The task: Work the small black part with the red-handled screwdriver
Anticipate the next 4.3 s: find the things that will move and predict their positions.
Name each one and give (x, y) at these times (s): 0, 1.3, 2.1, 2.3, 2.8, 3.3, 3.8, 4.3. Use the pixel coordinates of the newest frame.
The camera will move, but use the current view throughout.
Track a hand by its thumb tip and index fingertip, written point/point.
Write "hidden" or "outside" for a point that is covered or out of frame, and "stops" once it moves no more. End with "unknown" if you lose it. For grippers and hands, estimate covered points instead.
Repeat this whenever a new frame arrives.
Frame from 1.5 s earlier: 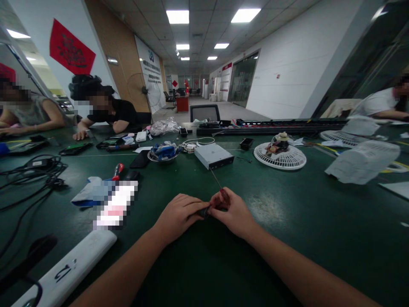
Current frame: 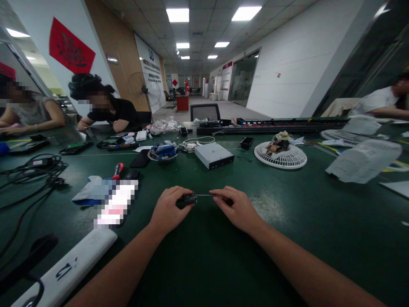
red-handled screwdriver: (214, 195) (226, 185) (219, 192) (219, 193) (218, 193) (216, 191) (220, 198) (220, 196)
small black cylindrical part: (186, 200) (194, 207) (200, 215) (199, 214) (198, 214) (181, 195) (188, 202) (189, 203)
small round metal cap: (195, 200) (210, 201) (208, 215) (208, 214) (208, 212) (189, 192) (196, 200) (198, 201)
left hand: (190, 203)/(192, 194) (197, 210)/(200, 202) (203, 218)/(209, 210) (204, 219)/(209, 209) (205, 218)/(208, 208) (186, 199)/(185, 189) (191, 205)/(193, 197) (193, 206)/(195, 199)
right hand: (216, 198)/(209, 193) (212, 201)/(218, 197) (207, 216)/(212, 207) (206, 214)/(213, 206) (207, 211)/(214, 208) (220, 195)/(213, 190) (222, 199)/(214, 197) (222, 198)/(216, 196)

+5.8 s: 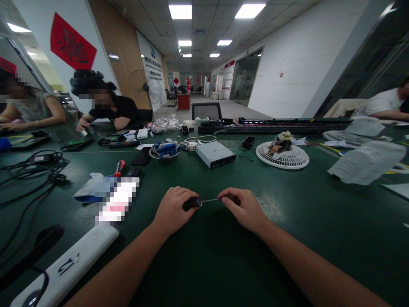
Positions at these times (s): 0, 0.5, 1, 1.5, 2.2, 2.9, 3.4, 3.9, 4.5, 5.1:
red-handled screwdriver: (222, 199) (221, 200) (220, 195) (222, 190) (227, 189) (217, 195) (220, 188) (220, 198) stops
small black cylindrical part: (192, 203) (193, 204) (187, 197) (188, 199) (196, 206) (200, 214) (189, 198) (190, 200) (192, 202) (193, 204)
small round metal cap: (200, 202) (201, 203) (211, 207) (211, 205) (210, 202) (209, 213) (197, 196) (198, 199) (199, 201) (200, 202)
left hand: (195, 206)/(199, 199) (195, 207)/(200, 200) (190, 199)/(193, 191) (192, 202)/(193, 193) (199, 211)/(203, 202) (205, 217)/(212, 208) (191, 200)/(194, 192) (193, 204)/(197, 196) (195, 206)/(199, 197) (195, 207)/(199, 197)
right hand: (222, 198)/(217, 201) (220, 199)/(216, 202) (219, 197)/(223, 202) (218, 200)/(222, 202) (212, 202)/(221, 198) (208, 213)/(214, 207) (224, 190)/(219, 191) (221, 197)/(215, 197) (222, 196)/(218, 202) (221, 195)/(217, 202)

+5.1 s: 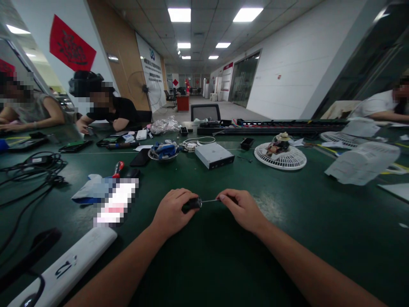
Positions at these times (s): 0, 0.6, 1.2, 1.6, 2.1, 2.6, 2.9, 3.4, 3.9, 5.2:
red-handled screwdriver: (220, 200) (219, 198) (202, 219) (220, 190) (217, 194) (220, 192) (218, 195) (217, 195) (220, 189) (216, 191)
small black cylindrical part: (192, 205) (187, 199) (182, 196) (193, 202) (197, 208) (198, 210) (200, 213) (201, 211) (185, 195) (183, 194)
small round metal cap: (199, 203) (194, 215) (199, 211) (202, 208) (206, 205) (207, 209) (207, 213) (208, 211) (193, 194) (191, 192)
left hand: (194, 208)/(198, 198) (189, 201)/(193, 192) (185, 198)/(186, 191) (194, 206)/(200, 196) (200, 213)/(207, 201) (202, 216)/(209, 204) (202, 217)/(210, 209) (203, 217)/(211, 205) (189, 200)/(191, 190) (188, 198)/(188, 189)
right hand: (219, 195)/(216, 203) (218, 195)/(224, 207) (208, 221)/(201, 221) (210, 201)/(212, 201) (209, 205)/(211, 200) (208, 207)/(215, 205) (208, 211)/(219, 207) (207, 211)/(210, 207) (221, 190)/(218, 196) (216, 194)/(219, 201)

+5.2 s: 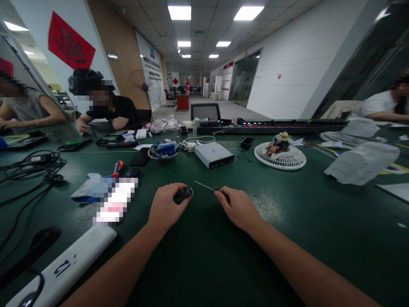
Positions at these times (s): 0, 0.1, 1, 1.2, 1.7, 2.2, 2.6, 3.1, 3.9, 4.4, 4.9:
red-handled screwdriver: (215, 190) (220, 187) (218, 193) (220, 193) (217, 197) (218, 191) (214, 194) (216, 198) (217, 202) (217, 204) (222, 195)
small black cylindrical part: (183, 194) (182, 193) (191, 203) (192, 206) (197, 210) (195, 203) (184, 196) (189, 200) (191, 204) (191, 203) (184, 195)
small round metal cap: (190, 191) (189, 190) hidden hidden (206, 209) (202, 203) (192, 194) (197, 199) (199, 203) (199, 203) hidden
left hand: (187, 198)/(187, 189) (187, 197)/(186, 187) (193, 208)/(197, 199) (195, 210)/(199, 202) (204, 217)/(205, 207) (197, 208)/(199, 198) (189, 200)/(189, 191) (193, 204)/(195, 195) (193, 206)/(197, 199) (192, 206)/(198, 199) (188, 199)/(188, 191)
right hand: (215, 193)/(218, 200) (217, 191)/(220, 197) (217, 201)/(213, 199) (213, 202)/(210, 199) (208, 209)/(213, 210) (215, 194)/(215, 205) (217, 198)/(207, 193) (219, 200)/(212, 198) (218, 203)/(211, 202) (217, 205)/(212, 210) (214, 215)/(222, 208)

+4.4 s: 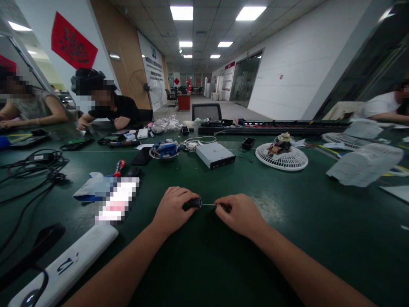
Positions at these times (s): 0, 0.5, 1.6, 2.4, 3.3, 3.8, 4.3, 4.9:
red-handled screwdriver: (219, 205) (224, 195) (224, 195) (222, 190) (216, 197) (217, 200) stops
small black cylindrical part: (192, 203) (185, 195) (200, 212) (196, 201) (189, 199) (189, 199) stops
small round metal cap: (201, 203) hidden (208, 212) (203, 200) (196, 198) (197, 197) (198, 200) (199, 201)
left hand: (194, 206)/(200, 199) (189, 199)/(190, 191) (205, 217)/(208, 208) (198, 205)/(201, 197) (191, 201)/(195, 194) stops
right hand: (218, 206)/(213, 210) (215, 215)/(223, 208) (210, 209)/(223, 209) (219, 195)/(223, 207) (216, 199)/(212, 198) (216, 199)/(214, 201) stops

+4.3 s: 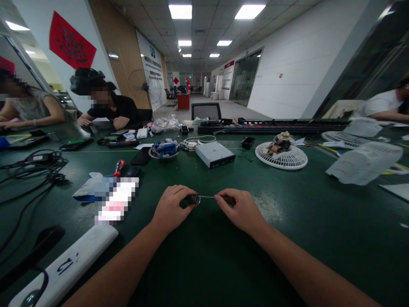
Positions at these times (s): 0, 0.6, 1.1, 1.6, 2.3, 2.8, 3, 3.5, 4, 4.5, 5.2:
red-handled screwdriver: (219, 198) (218, 201) (218, 202) (218, 202) (218, 200) (216, 193) (220, 189) (226, 186) (219, 192) (219, 194) (217, 204)
small black cylindrical part: (190, 200) (190, 201) (190, 200) (190, 201) (189, 199) (188, 198) (188, 198) (194, 204) (198, 210) (201, 213) (204, 214)
small round metal cap: (198, 200) (199, 200) (199, 199) (199, 199) (211, 197) (211, 198) (211, 198) (210, 199) (207, 208) (208, 212) hidden
left hand: (193, 202)/(196, 195) (193, 203)/(197, 195) (192, 203)/(197, 195) (192, 204)/(197, 196) (190, 201)/(195, 194) (190, 201)/(193, 192) (191, 202)/(194, 194) (197, 210)/(201, 199) (203, 215)/(207, 203) (203, 215)/(210, 208) (204, 219)/(213, 207)
right hand: (217, 197)/(215, 201) (214, 199)/(213, 204) (214, 199)/(220, 209) (215, 198)/(221, 211) (217, 196)/(224, 209) (213, 206)/(214, 203) (214, 199)/(219, 201) (212, 201)/(220, 199) (209, 206)/(214, 202) (207, 213)/(215, 209) (213, 211)/(222, 214)

